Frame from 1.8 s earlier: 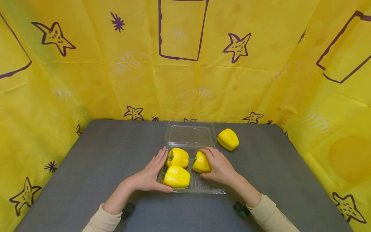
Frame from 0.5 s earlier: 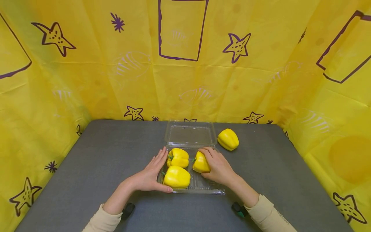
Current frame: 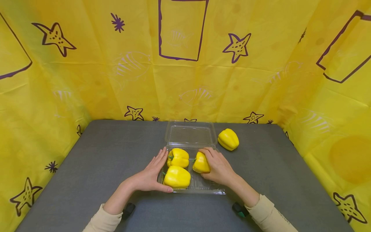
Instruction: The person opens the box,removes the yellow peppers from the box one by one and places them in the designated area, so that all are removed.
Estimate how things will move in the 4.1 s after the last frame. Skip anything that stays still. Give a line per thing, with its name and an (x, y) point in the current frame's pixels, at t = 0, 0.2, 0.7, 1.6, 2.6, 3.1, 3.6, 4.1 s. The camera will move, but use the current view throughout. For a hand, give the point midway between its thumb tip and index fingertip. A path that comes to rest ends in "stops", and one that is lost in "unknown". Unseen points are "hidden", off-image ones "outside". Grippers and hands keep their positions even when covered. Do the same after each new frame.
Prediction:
yellow bell pepper: (203, 162) (203, 162) (202, 160) (208, 157) (222, 152) (230, 150) (239, 147) (245, 145)
right hand: (199, 164) (198, 164) (199, 161) (205, 157) (219, 152) (228, 149) (236, 147) (243, 144)

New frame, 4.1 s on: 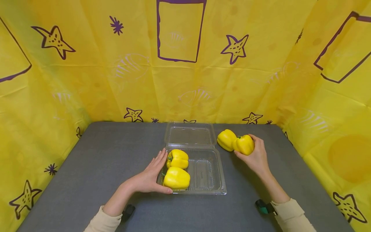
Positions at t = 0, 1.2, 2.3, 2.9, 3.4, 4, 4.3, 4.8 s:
right hand: (242, 145) (249, 141) (246, 140) (244, 140) (244, 141) (245, 140) (246, 140) (239, 139)

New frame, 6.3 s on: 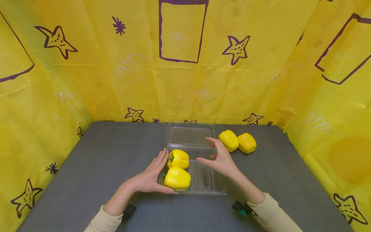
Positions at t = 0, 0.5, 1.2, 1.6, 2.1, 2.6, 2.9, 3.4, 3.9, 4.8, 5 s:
right hand: (200, 149) (189, 152) (181, 155) (176, 157) (173, 157) (173, 157) (174, 158) (179, 157) (181, 162) stops

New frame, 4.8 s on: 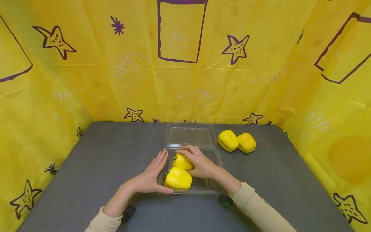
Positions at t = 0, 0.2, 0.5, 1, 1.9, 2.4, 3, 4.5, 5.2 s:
yellow bell pepper: (184, 162) (185, 162) (186, 162) (194, 163) (209, 158) (224, 156) (237, 155) (262, 153) (268, 150)
right hand: (178, 164) (179, 164) (181, 164) (189, 164) (206, 158) (222, 156) (235, 155) (261, 152) (268, 150)

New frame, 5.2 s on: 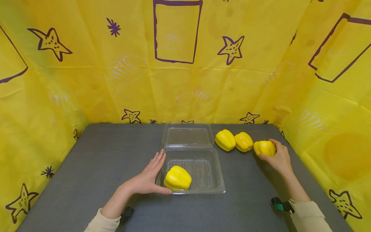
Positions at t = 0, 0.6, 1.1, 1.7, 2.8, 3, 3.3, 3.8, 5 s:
right hand: (265, 148) (264, 146) (262, 143) (260, 142) (261, 142) (260, 142) (254, 142) (239, 143) (207, 153)

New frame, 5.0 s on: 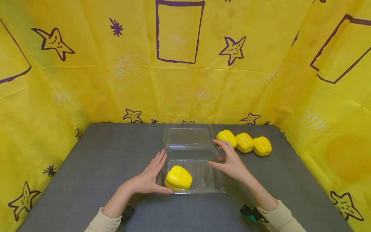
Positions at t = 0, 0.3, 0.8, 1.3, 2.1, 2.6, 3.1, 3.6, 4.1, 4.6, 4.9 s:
yellow bell pepper: (179, 178) (179, 178) (179, 178) (179, 178) (179, 178) (179, 178) (183, 175) (191, 170) (200, 166) (212, 159) (219, 156)
right hand: (208, 153) (202, 157) (192, 163) (184, 171) (175, 176) (174, 178) (178, 174) (188, 169) (197, 164) (211, 157) (219, 155)

